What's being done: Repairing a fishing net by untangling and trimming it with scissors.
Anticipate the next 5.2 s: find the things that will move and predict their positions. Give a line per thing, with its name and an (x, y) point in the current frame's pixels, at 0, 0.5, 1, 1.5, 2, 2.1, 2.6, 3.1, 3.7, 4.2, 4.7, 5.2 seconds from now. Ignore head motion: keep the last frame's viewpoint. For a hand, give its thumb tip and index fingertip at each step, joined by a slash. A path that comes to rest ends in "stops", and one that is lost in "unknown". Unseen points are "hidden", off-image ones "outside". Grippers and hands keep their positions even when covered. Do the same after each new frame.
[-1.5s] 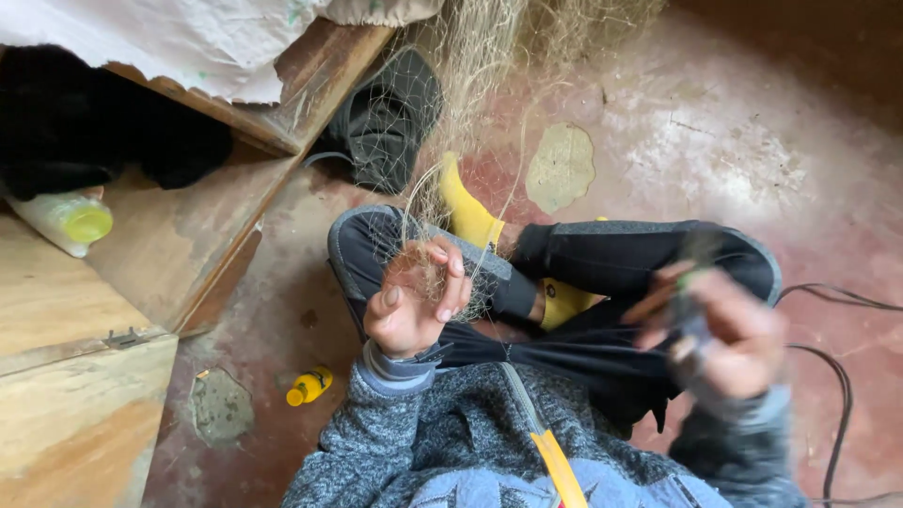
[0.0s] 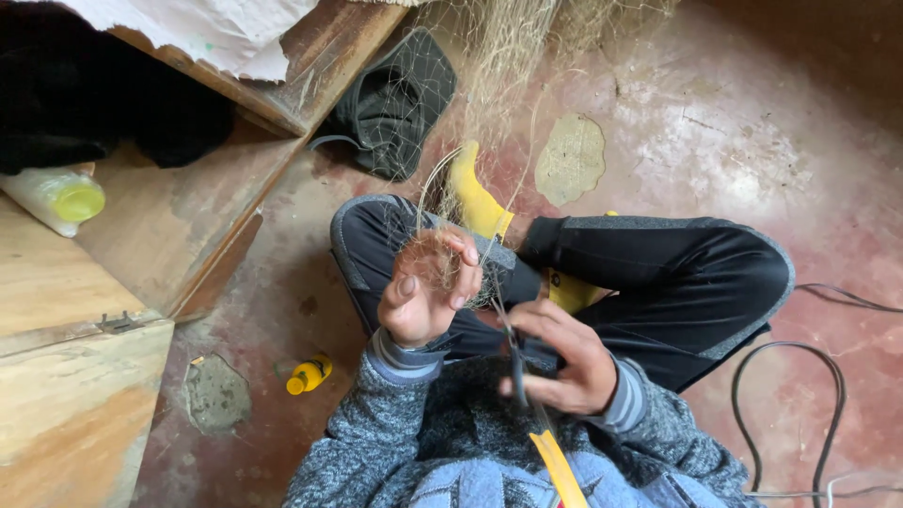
black-handled scissors: (514, 346) (506, 295) (508, 293) (513, 292) (512, 296) (512, 298) (863, 203) hidden hidden hidden hidden hidden
yellow netting needle: (557, 468) (557, 468) (557, 468) (557, 468) (557, 468) (557, 468) (557, 468) (557, 468) (534, 506) (539, 346) (517, 292) (489, 269)
tangled fishing net: (477, 113) (479, 111) (478, 117) (479, 122) (481, 128) (480, 128) (479, 139) (491, 130) (504, 150) (504, 152) (504, 153) (487, 146)
left hand: (417, 281)/(460, 252) (416, 285)/(461, 248) (413, 293)/(458, 254) (413, 299)/(458, 257) (412, 304)/(458, 264) (413, 307)/(458, 266) (408, 308)/(453, 275) (439, 314)/(470, 260) (462, 305)/(470, 314) (457, 304)/(467, 314) (457, 313)/(469, 319) (443, 302)/(455, 307)
right hand: (504, 391)/(502, 321) (510, 327)/(508, 289) (516, 319)/(512, 280) (523, 315)/(515, 278) (524, 314)/(515, 286) (523, 316)/(514, 288) (815, 233)/outside (783, 234)/(795, 232) outside (549, 393)/(535, 396) (529, 328)/(523, 298) (499, 307)/(492, 294)

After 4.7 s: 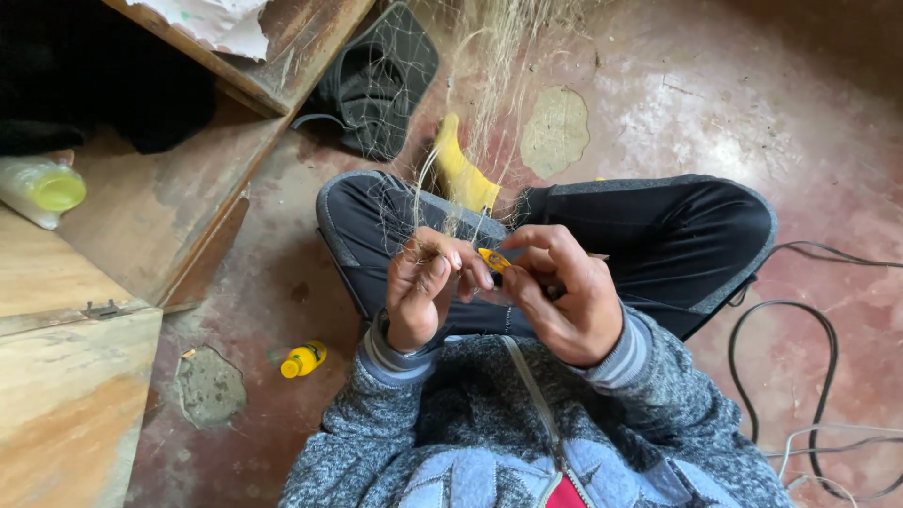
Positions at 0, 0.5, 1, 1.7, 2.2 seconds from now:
yellow netting needle: (505, 267) (476, 245) (490, 240) (559, 109) (482, 119)
tangled fishing net: (477, 96) (460, 91) (464, 93) (450, 111) (431, 122)
left hand: (439, 262)/(452, 269) (425, 253)/(438, 260) (427, 255)/(440, 262) (445, 260)/(435, 245) (426, 242)/(437, 244)
right hand: (512, 272)/(504, 242) (480, 252)/(472, 237) (505, 249)/(486, 240) (616, 123)/(623, 89) (492, 152)/(498, 112)

